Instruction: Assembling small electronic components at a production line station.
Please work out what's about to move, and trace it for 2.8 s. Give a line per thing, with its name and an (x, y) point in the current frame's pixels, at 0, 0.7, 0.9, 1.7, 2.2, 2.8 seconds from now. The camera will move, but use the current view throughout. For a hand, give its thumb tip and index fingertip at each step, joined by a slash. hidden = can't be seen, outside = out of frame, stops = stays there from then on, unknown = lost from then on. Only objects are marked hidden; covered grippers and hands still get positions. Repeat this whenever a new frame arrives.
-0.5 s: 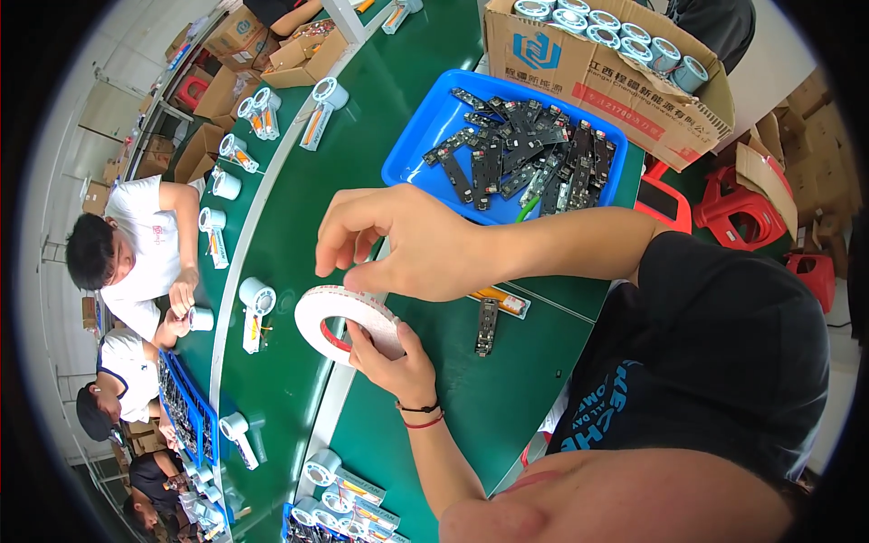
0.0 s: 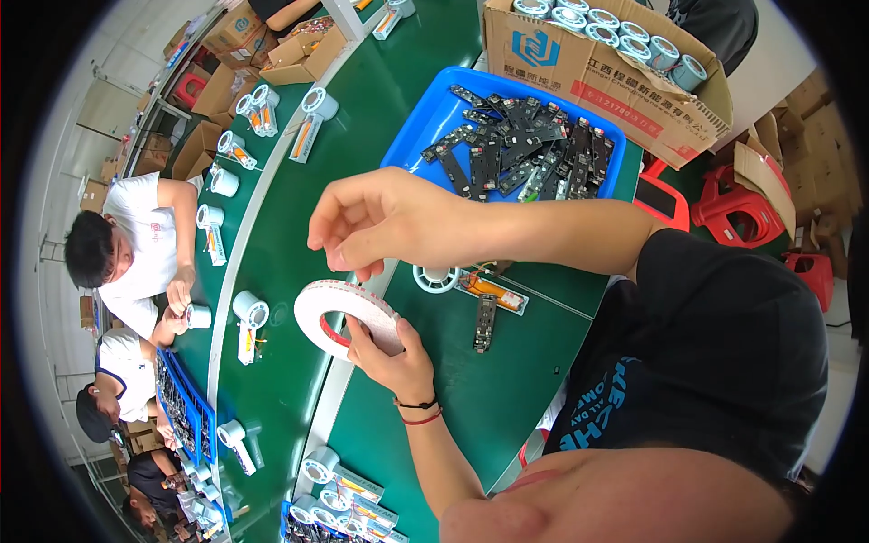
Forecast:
white double-sided tape roll: (346, 319) (339, 325) (335, 329) (333, 336) (336, 336) (311, 334)
left hand: (400, 324)/(349, 316) (391, 318)/(338, 317) (391, 317)/(336, 321) (389, 316)/(335, 321) (376, 326)/(336, 321) (346, 338)/(327, 321)
right hand: (333, 263)/(327, 252) (348, 216)/(339, 218) (342, 217)/(332, 220) (371, 324)/(359, 328) (371, 330)/(356, 335) (346, 352)/(336, 362)

